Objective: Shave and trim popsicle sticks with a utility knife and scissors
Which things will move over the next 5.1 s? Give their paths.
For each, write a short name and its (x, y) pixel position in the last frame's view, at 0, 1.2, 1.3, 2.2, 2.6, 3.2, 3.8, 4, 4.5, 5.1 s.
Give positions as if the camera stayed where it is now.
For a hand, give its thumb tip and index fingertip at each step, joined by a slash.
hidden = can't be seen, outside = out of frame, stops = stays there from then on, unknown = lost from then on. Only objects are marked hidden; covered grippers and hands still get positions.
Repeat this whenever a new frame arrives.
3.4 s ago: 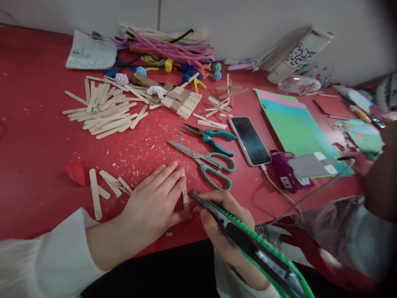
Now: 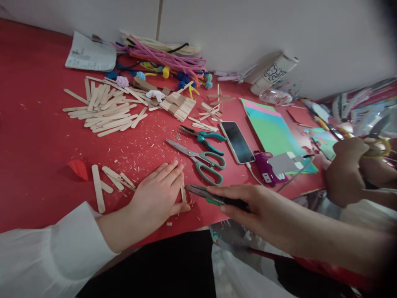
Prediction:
green utility knife: (225, 199) (227, 195) (226, 194) (219, 199) (216, 200) (192, 162) (186, 165) stops
thin cut wooden strip: hidden hidden hidden hidden hidden hidden hidden hidden (197, 121) (205, 114)
left hand: (189, 205)/(183, 175) (179, 241)/(190, 190) (178, 249)/(192, 192) (174, 254)/(191, 195) (173, 257)/(196, 196) (178, 250)/(189, 196) (174, 244)/(192, 195) (176, 243)/(192, 195) stops
right hand: (221, 204)/(200, 194) (240, 199)/(220, 184) (240, 200)/(220, 186) (233, 204)/(214, 191) (235, 207)/(213, 196) (200, 140)/(198, 136) (213, 122)/(209, 123) (209, 127)/(209, 122) (207, 127)/(206, 126) (214, 121)/(213, 123)

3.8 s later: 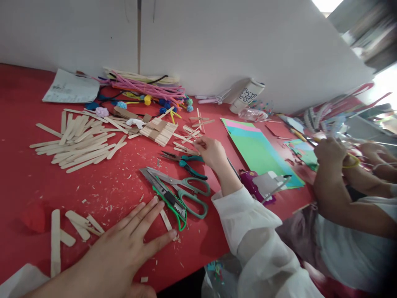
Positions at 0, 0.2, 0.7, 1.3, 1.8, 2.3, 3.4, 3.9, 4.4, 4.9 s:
green utility knife: (167, 197) (167, 197) (167, 197) (167, 197) (167, 197) (167, 197) (167, 197) (168, 201) (193, 208) (235, 220)
thin cut wooden strip: hidden hidden (180, 145) (187, 138) (188, 146) (193, 143) (193, 134) hidden hidden hidden
right hand: (195, 146)/(193, 146) (193, 150)/(192, 145) (190, 151)/(189, 150) (196, 145)/(196, 146) (197, 144)/(194, 148) (199, 147)/(197, 148) (200, 143)/(198, 145) (176, 217)/(173, 204) unknown

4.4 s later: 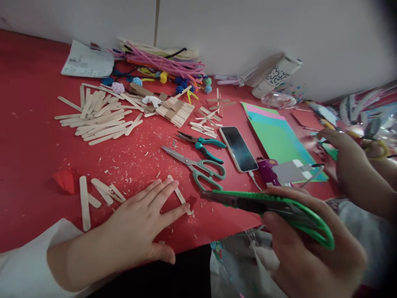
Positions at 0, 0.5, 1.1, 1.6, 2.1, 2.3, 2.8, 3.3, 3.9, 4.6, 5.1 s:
green utility knife: (210, 186) (259, 198) (235, 210) (242, 213) (242, 221) (246, 221) (241, 218) (241, 219) (241, 219) (239, 228) (239, 216)
left hand: (181, 268)/(187, 205) (179, 265)/(188, 203) (174, 204)/(160, 207) (176, 266)/(188, 208) (167, 274)/(186, 207) (166, 275)/(188, 205) (166, 276)/(188, 206) (168, 275)/(187, 207) (167, 278)/(190, 204) (170, 276)/(184, 207) (168, 277)/(185, 207)

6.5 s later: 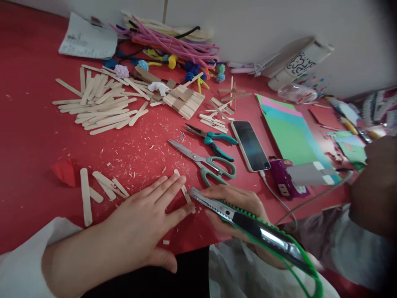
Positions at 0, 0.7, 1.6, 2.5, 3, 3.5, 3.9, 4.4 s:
green utility knife: (254, 231) (252, 239) (254, 234) (256, 216) (255, 235) (260, 219) (258, 228) (258, 219)
left hand: (172, 276)/(194, 204) (172, 273)/(197, 203) (169, 278)/(195, 204) (171, 268)/(192, 203) (168, 267)/(195, 202) (166, 272)/(196, 201) (168, 271)/(195, 201) (169, 269)/(194, 202)
right hand: (207, 208)/(199, 199) (212, 211)/(201, 202) (209, 203)/(193, 199) (206, 195)/(203, 192) (205, 206)/(202, 197) (204, 199)/(201, 198) (203, 201)/(203, 197) (205, 195)/(206, 193)

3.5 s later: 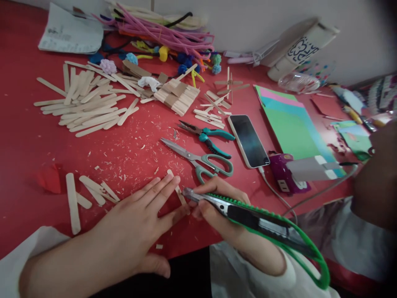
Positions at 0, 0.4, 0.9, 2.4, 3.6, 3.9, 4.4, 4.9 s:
green utility knife: (256, 223) (254, 232) (254, 221) (256, 231) (256, 236) (259, 222) (249, 244) (249, 247)
left hand: (161, 276)/(191, 203) (162, 275)/(190, 203) (164, 273)/(188, 204) (164, 273)/(188, 205) (162, 274)/(189, 205) (163, 276)/(187, 207) (161, 276)/(187, 204) (161, 267)/(185, 205)
right hand: (198, 201)/(195, 200) (198, 202)/(197, 199) (198, 198)/(200, 195) (203, 202)/(194, 201) (201, 211)/(190, 204) (204, 205)/(192, 198) (197, 211)/(194, 204) (198, 208)/(196, 205)

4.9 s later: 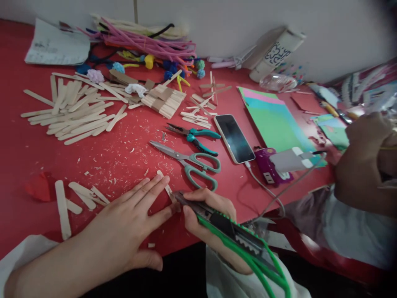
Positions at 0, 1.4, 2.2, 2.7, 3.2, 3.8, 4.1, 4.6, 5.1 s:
green utility knife: (233, 236) (237, 230) (226, 232) (229, 231) (231, 231) (234, 222) (227, 229) (235, 209) (234, 235)
left hand: (156, 267)/(176, 204) (159, 268)/(178, 204) (157, 270)/(182, 199) (158, 269)/(183, 199) (156, 267)/(182, 200) (155, 269)/(182, 201) (154, 275)/(181, 201) (162, 265)/(179, 202) (162, 264)/(178, 203)
right hand: (186, 204)/(185, 202) (195, 205)/(189, 201) (193, 208)/(181, 205) (194, 207)/(183, 204) (194, 207)/(183, 204) (191, 200)/(184, 205) (188, 201)/(181, 205) (186, 194)/(189, 191) (189, 206)/(184, 204)

